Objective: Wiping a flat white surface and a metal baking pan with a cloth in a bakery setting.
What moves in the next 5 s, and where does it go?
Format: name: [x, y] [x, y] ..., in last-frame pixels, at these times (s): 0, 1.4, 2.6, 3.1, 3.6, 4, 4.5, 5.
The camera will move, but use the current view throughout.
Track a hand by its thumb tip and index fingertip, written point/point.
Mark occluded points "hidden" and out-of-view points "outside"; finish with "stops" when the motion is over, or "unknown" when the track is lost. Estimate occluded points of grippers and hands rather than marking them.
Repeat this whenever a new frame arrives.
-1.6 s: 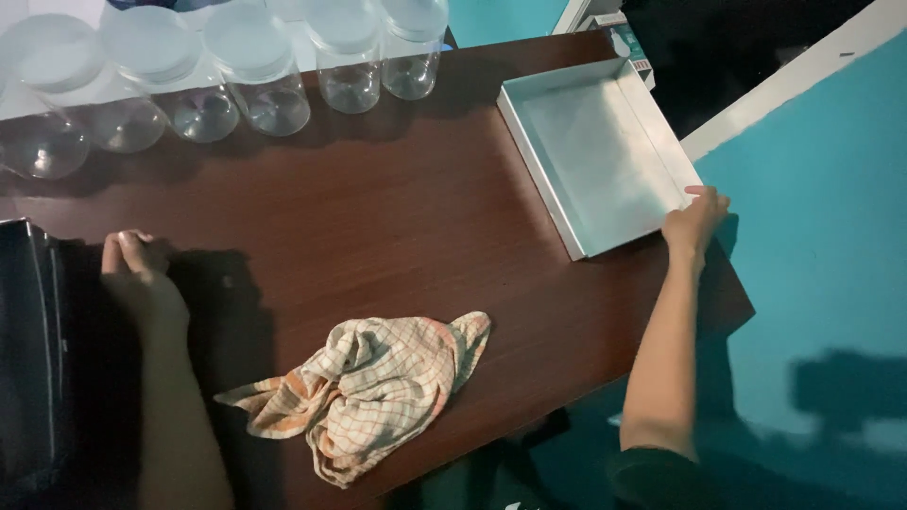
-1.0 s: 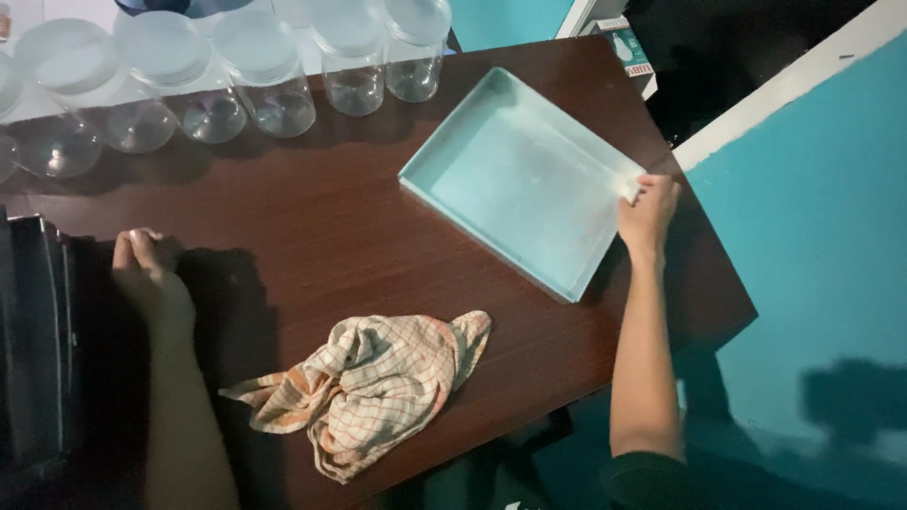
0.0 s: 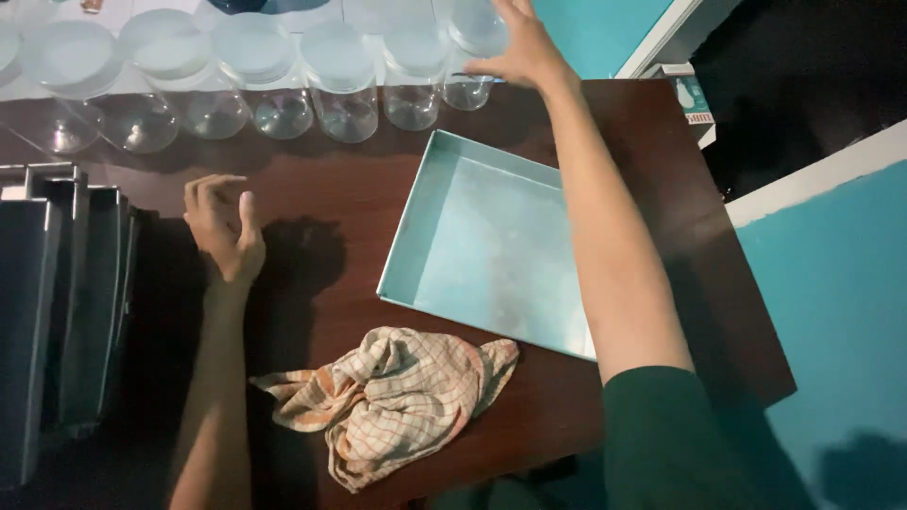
square metal baking pan: [493, 244] [481, 242] [396, 260] [400, 275] [410, 282] stops
checked cream and orange cloth: [404, 397] [404, 397] [619, 320] [605, 320] [555, 260] [558, 261] [555, 260] [573, 286]
clear plastic jar with lid: [473, 54] [475, 100] stops
left hand: [246, 192]/[242, 181] [337, 234]/[327, 216] [281, 211]/[261, 170] [313, 218]/[305, 168] [317, 190]/[334, 202] [316, 186]/[329, 201] [303, 201]/[346, 176] [317, 186]/[335, 187]
right hand: [465, 71]/outside [586, 225]/[587, 216] [572, 302]/[576, 265] [556, 281]/[554, 275] [492, 202]/[496, 208] [494, 192]/[514, 158] [494, 190]/[516, 142] [534, 284]/[537, 225]

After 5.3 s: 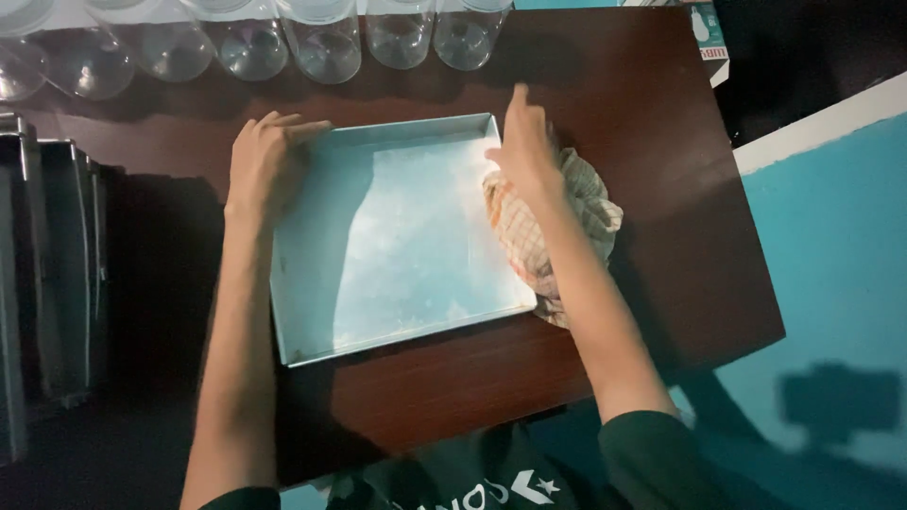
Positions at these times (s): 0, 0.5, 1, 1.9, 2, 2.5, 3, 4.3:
checked cream and orange cloth: [553, 229] [551, 203] [551, 168] [554, 215] [555, 203] [548, 223] [549, 209] [536, 191]
left hand: [299, 135]/[305, 150] [297, 142]/[320, 133] [289, 134]/[306, 125] [299, 132]/[308, 148] [301, 130]/[311, 139] [282, 141]/[324, 122] [280, 144]/[324, 122] [304, 137]/[315, 146]
right hand: [487, 158]/[523, 88] [545, 174]/[529, 131] [474, 152]/[478, 153] [487, 207]/[488, 219] [476, 168]/[479, 178] [517, 287]/[506, 297] [509, 244]/[480, 232] [464, 223]/[473, 227]

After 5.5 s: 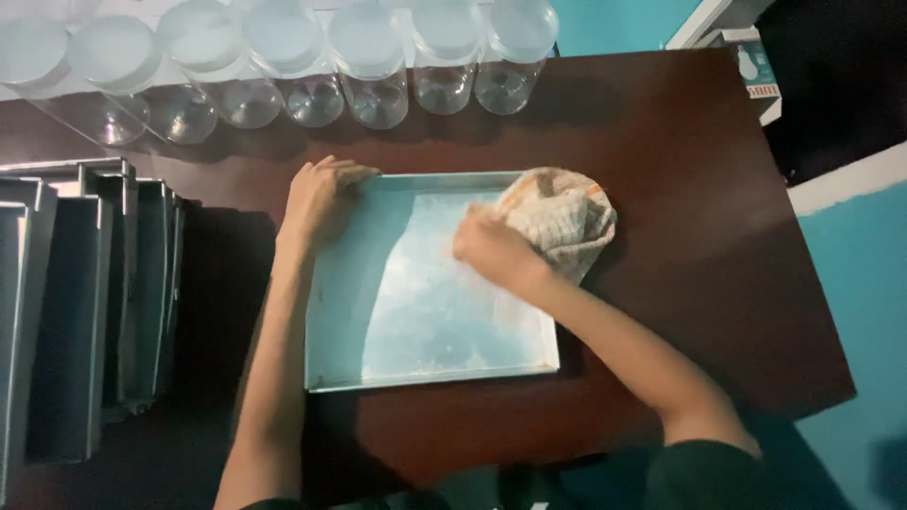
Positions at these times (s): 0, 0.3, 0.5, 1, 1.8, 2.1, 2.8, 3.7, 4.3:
square metal baking pan: [429, 279] [430, 280] [428, 277] [428, 278] [426, 282] [426, 280] [419, 296] [430, 284] [430, 277]
checked cream and orange cloth: [556, 220] [562, 228] [553, 216] [552, 215] [553, 216] [553, 212] [549, 241] [541, 225] [543, 229]
left hand: [354, 185]/[374, 183] [357, 187]/[371, 188] [352, 182]/[371, 178] [355, 185]/[372, 181] [313, 214]/[287, 182] [309, 223]/[296, 181] [311, 228]/[303, 184] [317, 224]/[306, 182] [317, 215]/[306, 180]
right hand: [468, 243]/[472, 251] [497, 236]/[502, 245] [461, 229]/[469, 243] [466, 223]/[467, 234] [480, 265]/[496, 266] [470, 229]/[481, 230] [483, 246]/[480, 255] [467, 261]/[462, 262] [465, 276]/[459, 249]

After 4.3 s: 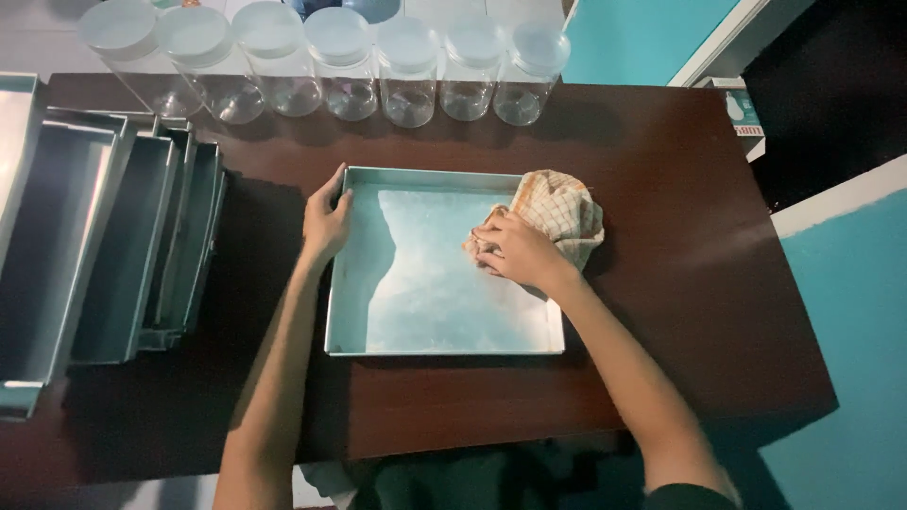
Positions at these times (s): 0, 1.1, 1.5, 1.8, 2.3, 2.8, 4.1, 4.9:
square metal baking pan: [444, 261] [447, 260] [450, 263] [456, 269] [458, 277] [460, 277] [458, 265] [458, 260]
checked cream and orange cloth: [550, 221] [551, 230] [536, 223] [518, 220] [491, 222] [500, 230] [480, 257] [475, 249]
left hand: [350, 193]/[344, 162] [355, 205]/[347, 168] [359, 212]/[355, 173] [361, 213]/[358, 173] [364, 213]/[364, 176] [367, 213]/[367, 175] [357, 206]/[354, 169] [358, 209]/[352, 171]
right hand: [477, 259]/[473, 235] [483, 263]/[477, 240] [439, 216]/[440, 219] [419, 206]/[417, 215] [402, 223]/[385, 222] [407, 228]/[388, 237] [403, 339]/[374, 349] [398, 306]/[367, 309]

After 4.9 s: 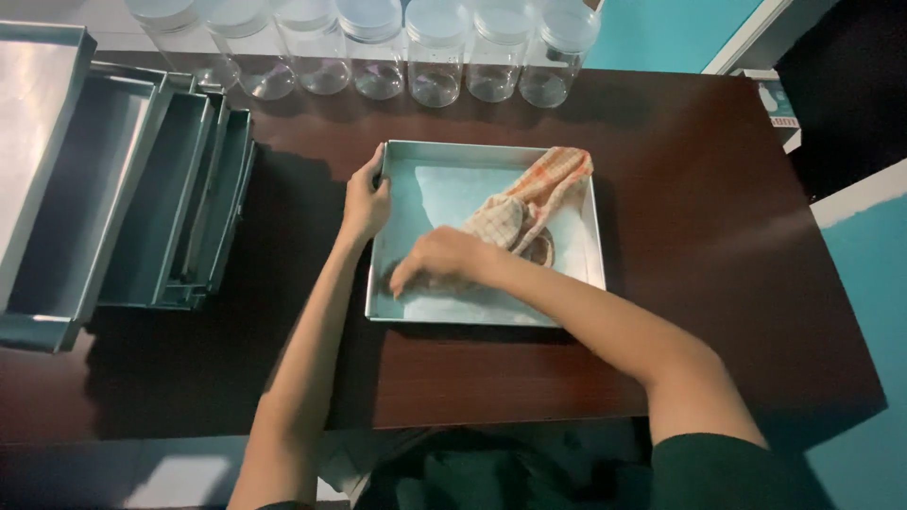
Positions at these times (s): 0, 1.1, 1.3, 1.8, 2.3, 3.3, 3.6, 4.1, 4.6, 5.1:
checked cream and orange cloth: [503, 227] [488, 212] [488, 236] [483, 220] [491, 217] [568, 275] [507, 286] [434, 287] [425, 207] [464, 238]
right hand: [423, 283]/[392, 284] [402, 231]/[392, 226] [398, 307]/[390, 306] [400, 189]/[386, 194] [438, 153]/[438, 166] [580, 269]/[576, 267] [511, 275]/[512, 275] [458, 321]/[421, 292] [426, 211]/[406, 184] [468, 265]/[446, 237]

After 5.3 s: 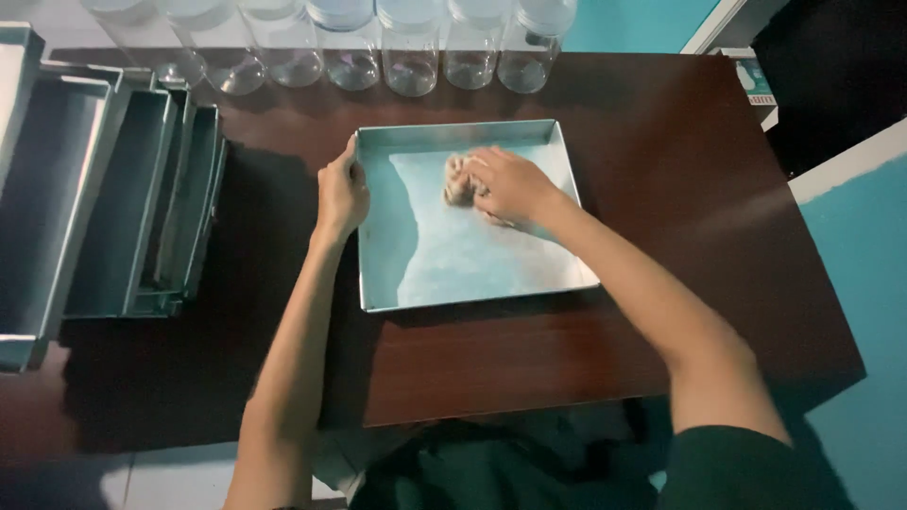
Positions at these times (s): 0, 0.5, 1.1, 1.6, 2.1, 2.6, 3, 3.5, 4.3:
checked cream and orange cloth: [473, 186] [455, 222] [455, 213] [388, 217] [391, 167] [531, 228] [421, 261] [408, 206] [434, 281]
right hand: [473, 202]/[463, 180] [466, 247]/[444, 223] [462, 236]/[437, 214] [403, 230]/[371, 208] [412, 178]/[382, 161] [520, 234]/[509, 221] [413, 259]/[384, 257] [375, 157]/[380, 140] [444, 291]/[409, 287]

